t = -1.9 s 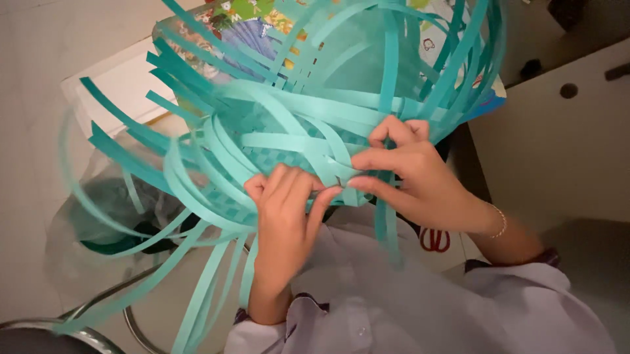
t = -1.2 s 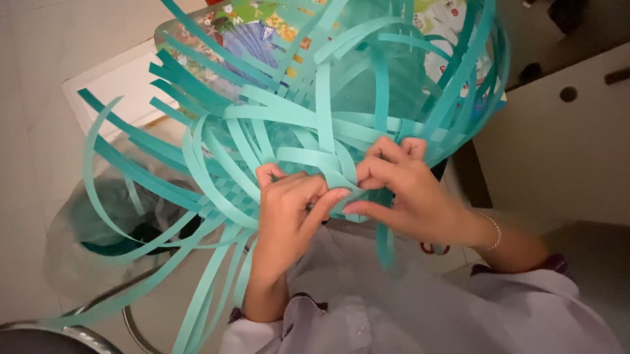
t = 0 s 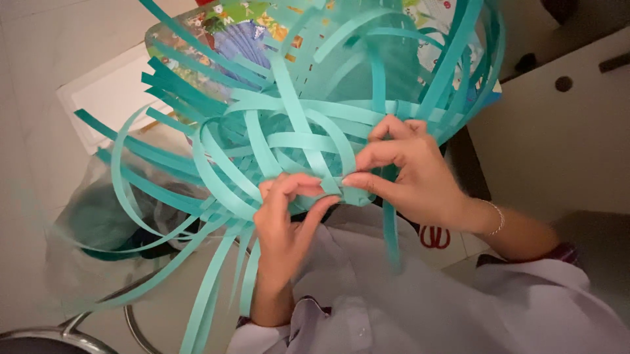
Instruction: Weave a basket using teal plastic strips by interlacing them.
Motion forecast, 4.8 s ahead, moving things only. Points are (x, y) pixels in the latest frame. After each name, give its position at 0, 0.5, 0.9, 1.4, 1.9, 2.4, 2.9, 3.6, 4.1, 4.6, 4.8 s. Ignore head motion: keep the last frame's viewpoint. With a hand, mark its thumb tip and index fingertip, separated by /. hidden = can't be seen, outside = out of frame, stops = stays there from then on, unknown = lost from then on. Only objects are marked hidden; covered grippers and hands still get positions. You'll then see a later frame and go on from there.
partly woven teal plastic-strip basket: (317, 130) (317, 128) (312, 130) (311, 128) (312, 129) (321, 125) (311, 128) (301, 124) (326, 20) (342, 43) (348, 44)
left hand: (334, 198)/(316, 186) (325, 201)/(332, 192) (325, 193)/(308, 163) (328, 190)/(297, 180) (326, 195)/(324, 185) (333, 181)/(325, 203) (341, 166)/(337, 178) (337, 160)/(335, 162) (338, 76)/(327, 100) (356, 99)/(355, 100) (368, 103)/(344, 113)
right hand: (345, 180)/(358, 184) (343, 184)/(363, 181) (339, 207)/(359, 193) (340, 197)/(362, 186) (350, 181)/(373, 178) (365, 180)/(362, 183) (391, 204)/(388, 223) (365, 173)/(357, 144) (380, 91)/(408, 81) (389, 117)/(402, 90) (385, 144)/(411, 111)

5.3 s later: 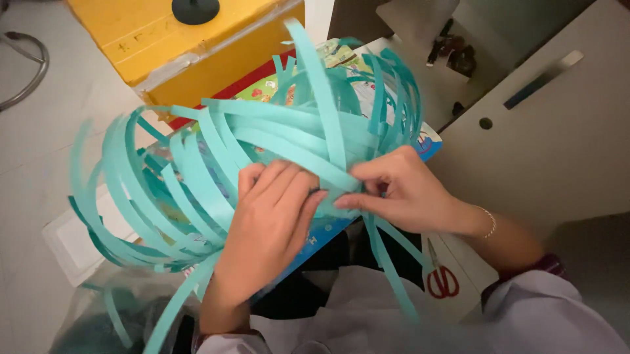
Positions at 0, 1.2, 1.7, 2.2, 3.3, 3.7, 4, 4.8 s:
partly woven teal plastic-strip basket: (290, 155) (307, 142) (318, 139) (314, 154) (313, 159) (311, 158) (312, 161) (323, 159)
left hand: (322, 191)/(314, 198) (344, 179)/(315, 185) (353, 191)/(362, 171) (359, 201)/(352, 191) (362, 206)/(341, 200) (364, 203)/(344, 203) (358, 204)/(330, 204) (340, 203)/(345, 206)
right hand: (337, 207)/(385, 197) (367, 171)/(379, 169) (364, 190)/(366, 186) (374, 194)/(370, 191) (360, 184)/(356, 158) (380, 186)/(374, 182) (367, 194)/(359, 207) (363, 170)/(382, 188)

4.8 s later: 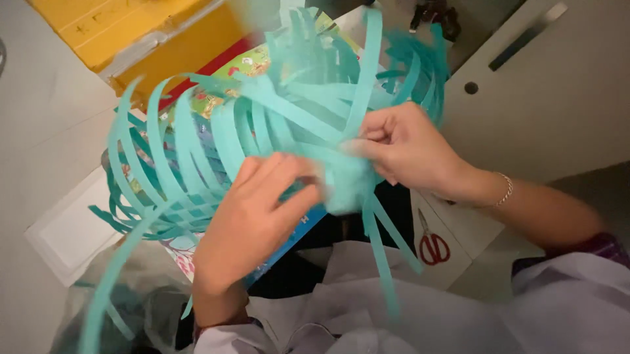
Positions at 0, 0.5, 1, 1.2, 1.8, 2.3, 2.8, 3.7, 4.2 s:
partly woven teal plastic-strip basket: (295, 138) (294, 139) (294, 144) (295, 146) (296, 151) (297, 152) (304, 147) (313, 146) (303, 154)
left hand: (315, 184)/(321, 186) (334, 166)/(326, 163) (340, 171)/(333, 168) (342, 176)/(332, 174) (346, 189)/(334, 188) (347, 187)/(336, 190) (361, 184)/(357, 186) (342, 166)/(314, 178) (336, 160)/(301, 178)
right hand: (340, 146)/(362, 164) (347, 181)/(382, 191) (354, 187)/(374, 187) (356, 190)/(382, 192) (350, 201)/(364, 208) (351, 202)/(360, 201) (356, 194)/(358, 181) (408, 174)/(401, 176) (447, 206)/(433, 205)

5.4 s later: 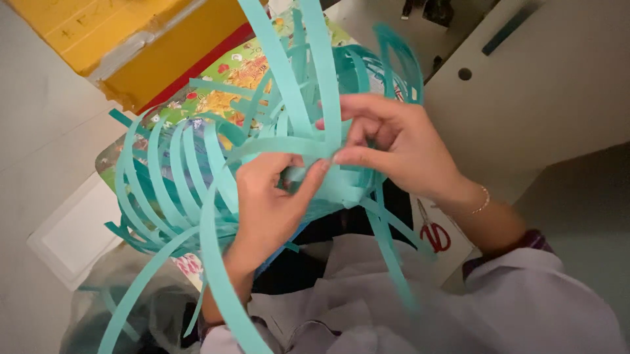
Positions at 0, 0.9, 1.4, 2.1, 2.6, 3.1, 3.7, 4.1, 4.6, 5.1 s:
partly woven teal plastic-strip basket: (285, 152) (288, 150) (287, 152) (285, 157) (283, 162) (282, 161) (290, 150) (299, 149) (296, 150) (295, 154)
left hand: (326, 163)/(303, 179) (327, 159)/(332, 143) (310, 169)/(347, 147) (335, 197)/(294, 187) (342, 202)/(300, 206) (350, 206)/(309, 207) (344, 190)/(319, 194) (332, 173)/(329, 172) (322, 179)/(325, 179) (304, 167)/(288, 195)
right hand: (337, 156)/(331, 110) (317, 129)/(318, 135) (326, 156)/(333, 163) (335, 185)/(331, 178) (352, 186)/(343, 154) (338, 240)/(322, 179) (358, 193)/(372, 174) (370, 183)/(377, 168) (373, 193)/(364, 208) (367, 191)/(362, 219)

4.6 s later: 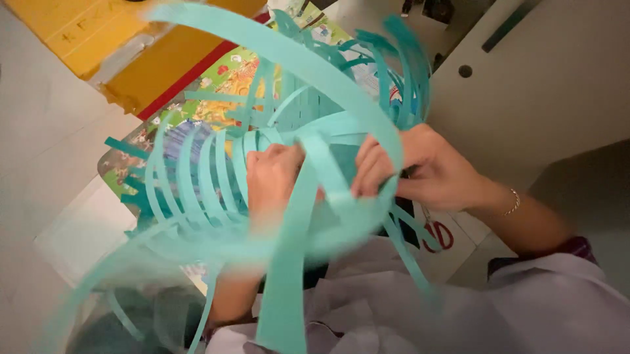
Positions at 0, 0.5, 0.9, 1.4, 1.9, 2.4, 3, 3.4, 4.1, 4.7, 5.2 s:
partly woven teal plastic-strip basket: (295, 148) (294, 152) (293, 150) (297, 147) (299, 145) (303, 144) (306, 143) (311, 139) (296, 157) (258, 195) (256, 206)
left hand: (321, 177)/(324, 177) (304, 165)/(288, 193) (316, 158)/(320, 143) (330, 168)/(325, 170) (319, 171)/(309, 168) (314, 161)/(309, 170) (326, 166)/(312, 179) (234, 141)/(207, 165) (324, 200)/(311, 203) (304, 247)/(285, 263) (312, 257)/(291, 270)
right hand: (371, 189)/(363, 205) (366, 187)/(361, 216) (352, 174)/(358, 160) (347, 162)/(401, 150) (349, 156)/(367, 146) (351, 146)/(356, 124) (350, 141)/(368, 127) (378, 107)/(377, 97) (329, 185)/(342, 191) (289, 241)/(277, 224) (300, 252)/(280, 217)

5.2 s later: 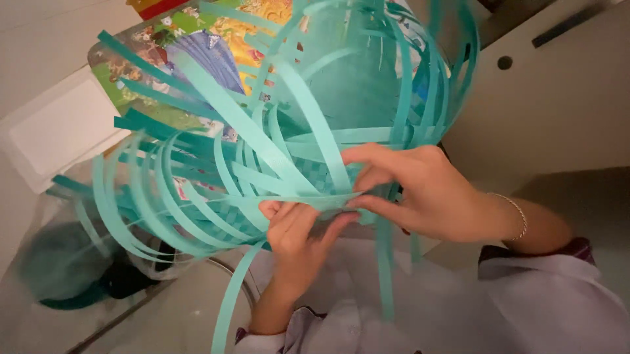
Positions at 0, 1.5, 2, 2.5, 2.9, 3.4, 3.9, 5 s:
partly woven teal plastic-strip basket: (310, 146) (337, 140) (339, 142) (339, 131) (347, 122) (328, 109) (317, 117) (334, 114)
left hand: (354, 215)/(327, 224) (350, 210)/(335, 216) (357, 221)/(328, 197) (348, 196)/(333, 196) (357, 192)/(340, 189) (341, 183)/(339, 195) (336, 184)/(318, 188) (347, 184)/(337, 185)
right hand: (353, 206)/(343, 162) (368, 202)/(368, 181) (370, 215)/(356, 160) (394, 211)/(432, 165) (355, 185)/(449, 152) (354, 185)/(426, 129) (388, 198)/(370, 174) (397, 146)/(364, 163)

